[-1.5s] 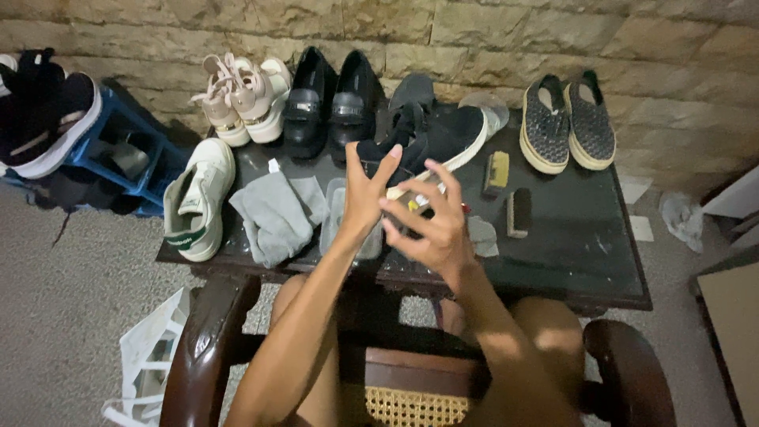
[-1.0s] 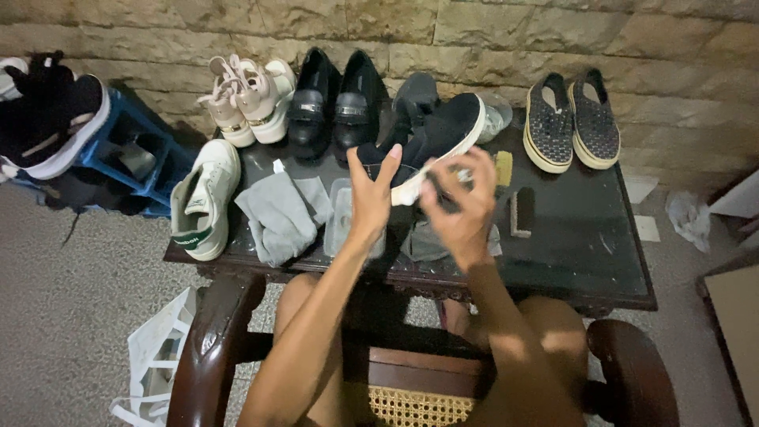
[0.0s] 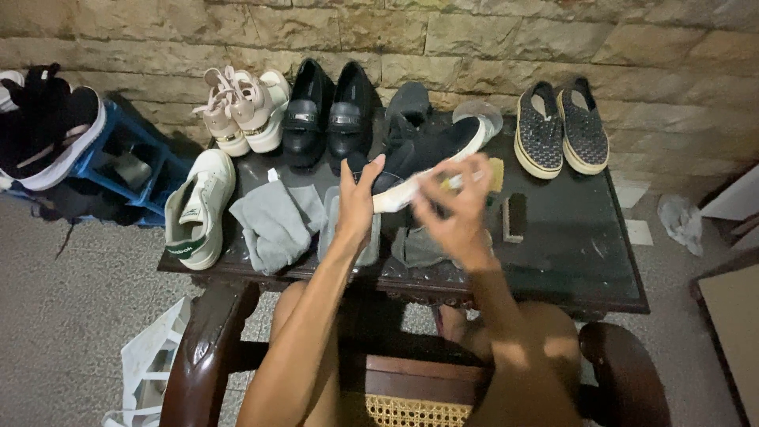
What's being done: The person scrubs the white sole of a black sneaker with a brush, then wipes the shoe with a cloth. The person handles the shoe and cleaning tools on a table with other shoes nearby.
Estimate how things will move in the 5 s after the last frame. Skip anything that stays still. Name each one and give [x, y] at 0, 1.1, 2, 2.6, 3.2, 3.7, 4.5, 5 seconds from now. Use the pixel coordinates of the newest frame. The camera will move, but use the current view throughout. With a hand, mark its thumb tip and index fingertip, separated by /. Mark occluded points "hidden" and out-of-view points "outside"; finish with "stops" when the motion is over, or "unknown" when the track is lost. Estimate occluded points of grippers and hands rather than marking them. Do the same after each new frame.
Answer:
black sneaker with white sole: [425, 157] [435, 157] [405, 169] [414, 165] [412, 165] [410, 182] [414, 176] [432, 187]
scrub brush with yellow bristles: [444, 195] [448, 194] [463, 186] [451, 193] [440, 200] [505, 152] [507, 161] [538, 154]
left hand: [385, 155]/[378, 163] [401, 158]/[388, 164] [368, 162]/[358, 163] [377, 162]/[368, 163] [366, 159]/[359, 158] [351, 165]/[348, 165] [359, 159]/[358, 162] [375, 166]/[373, 166]
right hand: [417, 194]/[414, 180] [420, 188]/[421, 174] [440, 175]/[443, 161] [427, 188]/[430, 170] [412, 194]/[409, 181] [499, 136]/[502, 122] [500, 147]/[503, 134] [535, 136]/[537, 123]

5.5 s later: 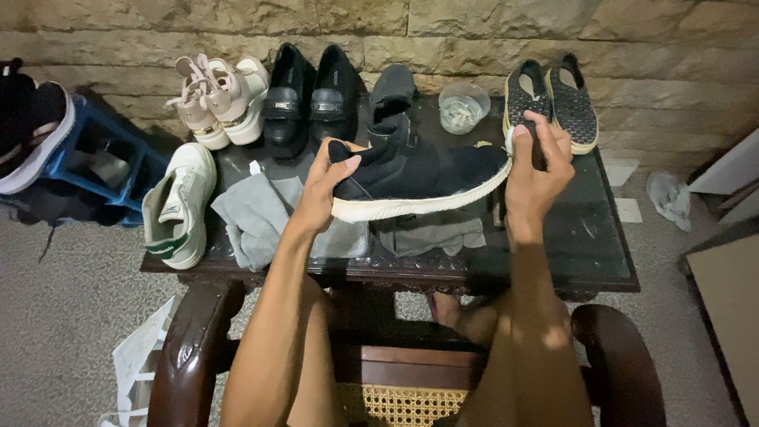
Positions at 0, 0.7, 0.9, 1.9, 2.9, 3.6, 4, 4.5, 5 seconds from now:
black sneaker with white sole: [417, 176] [412, 152] [409, 145] [408, 139] [412, 134] [417, 134] [417, 139] [414, 142] [415, 149]
scrub brush with yellow bristles: [529, 145] [413, 202] [436, 192] [413, 191] [432, 185] [403, 209] [418, 200] [407, 206] [429, 190]
left hand: [353, 154]/[352, 158] [359, 147]/[354, 149] [349, 143]/[346, 146] [366, 152]/[356, 154] [374, 150]/[364, 156] [370, 148]/[361, 150] [372, 151]/[365, 155] [366, 149]/[360, 159] [373, 151]/[369, 160]
right hand: [521, 126]/[526, 112] [398, 188]/[396, 175] [411, 179]/[413, 168] [391, 184]/[383, 174] [413, 165]/[410, 151] [374, 212]/[370, 207] [393, 189]/[391, 187] [372, 216]/[380, 207] [408, 176]/[403, 172]

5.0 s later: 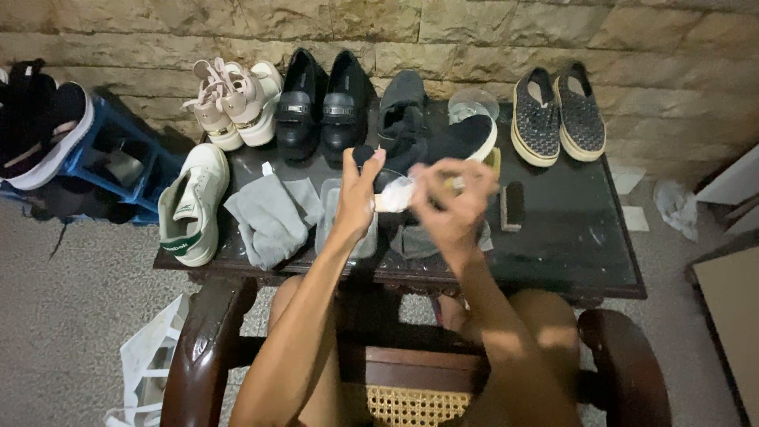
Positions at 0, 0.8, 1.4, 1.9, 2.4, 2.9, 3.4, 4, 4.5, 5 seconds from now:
black sneaker with white sole: [427, 152] [434, 140] [426, 145] [437, 139] [431, 148] [426, 138] [428, 145] [407, 173] [414, 156] [401, 170]
scrub brush with yellow bristles: [441, 192] [443, 190] [477, 168] [454, 188] [437, 197] [427, 200] [442, 190] [492, 152] [454, 191] [484, 158]
left hand: [386, 153]/[382, 162] [387, 149]/[384, 157] [368, 150]/[343, 152] [376, 150]/[381, 141] [374, 155]/[375, 154] [380, 154]/[376, 159] [365, 148]/[366, 158] [345, 151]/[350, 162] [349, 147]/[359, 152] [345, 146]/[351, 154]
right hand: [420, 178]/[416, 174] [418, 182]/[416, 172] [456, 152]/[456, 139] [429, 172]/[432, 163] [410, 190]/[409, 187] [400, 201]/[394, 193] [412, 187]/[411, 176] [483, 137]/[485, 124] [424, 183]/[423, 173] [470, 143]/[469, 133]

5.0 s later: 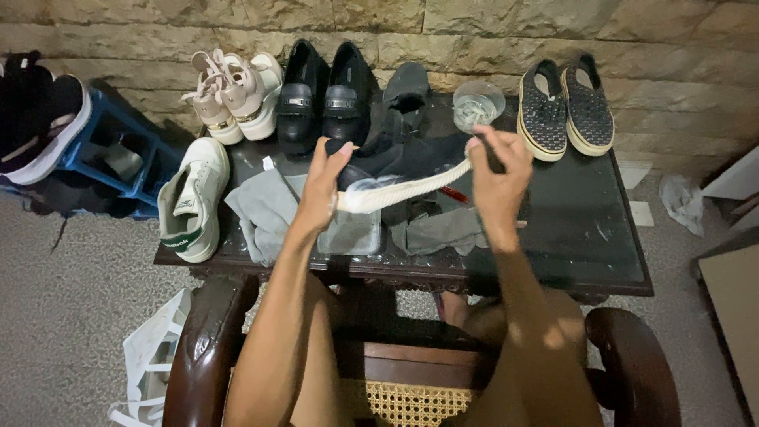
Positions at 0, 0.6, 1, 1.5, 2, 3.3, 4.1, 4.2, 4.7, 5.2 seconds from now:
black sneaker with white sole: [406, 166] [413, 166] [414, 159] [417, 153] [403, 167] [421, 155] [418, 161] [421, 153] [428, 147] [419, 157]
scrub brush with yellow bristles: [491, 154] [511, 145] [495, 159] [496, 156] [482, 161] [429, 194] [459, 179] [437, 187] [424, 191] [438, 184]
left hand: [348, 142]/[354, 150] [344, 144]/[354, 150] [359, 145]/[364, 152] [359, 142]/[363, 150] [352, 147]/[353, 152] [365, 144]/[369, 149] [365, 153]/[372, 157] [357, 151]/[365, 154] [373, 157]/[377, 163] [375, 152]/[376, 161]
right hand: [476, 138]/[476, 128] [503, 124]/[504, 111] [481, 140]/[480, 129] [480, 138]/[481, 125] [463, 146]/[461, 136] [406, 183]/[401, 173] [427, 171]/[425, 162] [407, 189]/[407, 188] [394, 193]/[393, 192] [416, 175]/[411, 172]

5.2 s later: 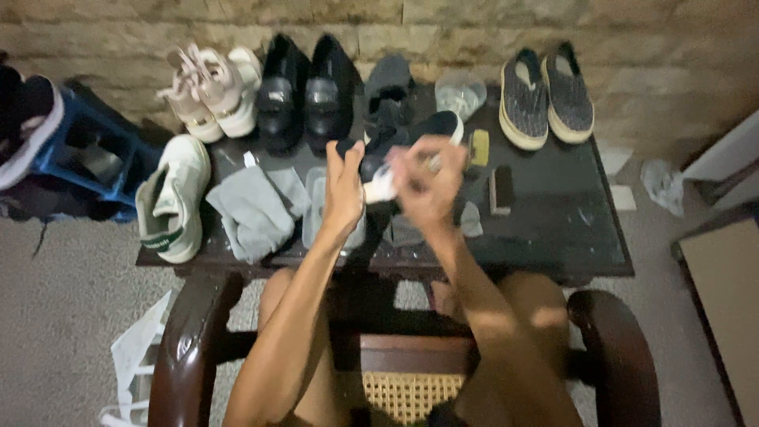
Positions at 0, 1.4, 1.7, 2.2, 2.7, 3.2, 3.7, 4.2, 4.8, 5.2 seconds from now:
black sneaker with white sole: [401, 147] [417, 128] [424, 125] [435, 119] [417, 108] [394, 102] stops
scrub brush with yellow bristles: [420, 173] [499, 148] [507, 143] [514, 144] [459, 156] [463, 168] [463, 172] [441, 170] [461, 157] [468, 157]
left hand: [356, 143]/[357, 152] [345, 145]/[369, 150] [350, 143]/[376, 151] [362, 139]/[394, 153] [379, 141]/[403, 147] [399, 158]/[395, 152] [398, 146]/[398, 150] [389, 138]/[392, 143] [398, 141]/[401, 146] [398, 145]/[400, 146]
right hand: [397, 165]/[392, 162] [549, 132]/[524, 117] [558, 125]/[522, 109] [564, 124]/[530, 107] [424, 174]/[443, 133] [431, 170]/[433, 155] [425, 169]/[424, 165] [399, 180]/[398, 175] [431, 150]/[424, 145] [430, 162]/[426, 155]

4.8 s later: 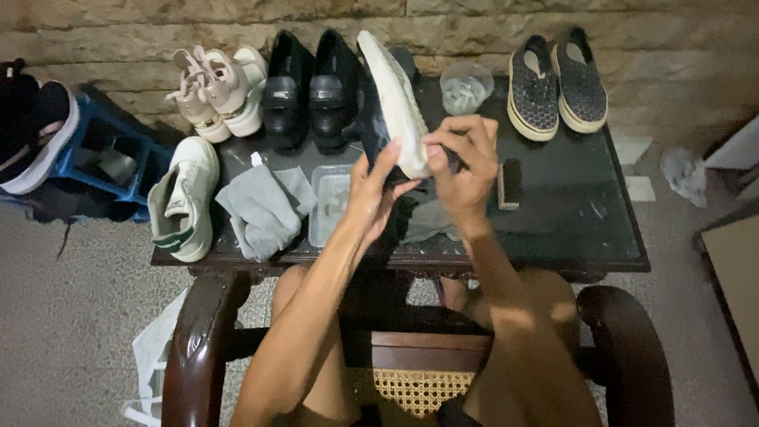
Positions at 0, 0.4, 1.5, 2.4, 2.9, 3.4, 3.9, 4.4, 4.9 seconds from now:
black sneaker with white sole: [391, 107] [391, 102] [397, 100] [394, 92] [370, 101] [360, 96] [373, 84] [356, 95] [377, 94]
scrub brush with yellow bristles: [451, 157] [457, 156] [463, 178] [482, 162] [475, 163] [476, 177] [490, 180] stops
dark gray cloth: [429, 219] [429, 219] [429, 219] [429, 219] [429, 219] [429, 219] [437, 216] [432, 180] [432, 158]
left hand: [398, 138]/[402, 143] [398, 142]/[401, 143] [395, 150]/[403, 148] [410, 138]/[404, 138] [397, 131]/[392, 137] [391, 132]/[386, 132] [385, 139]/[385, 146] [381, 130]/[384, 134] [402, 150]/[407, 156]
right hand: [429, 146]/[422, 141] [428, 159]/[425, 152] [428, 170]/[423, 164] [446, 141]/[439, 140] [476, 156]/[496, 144] [479, 191]/[505, 165] [402, 206]/[410, 199] [459, 212]/[470, 182] [420, 184]/[484, 160]

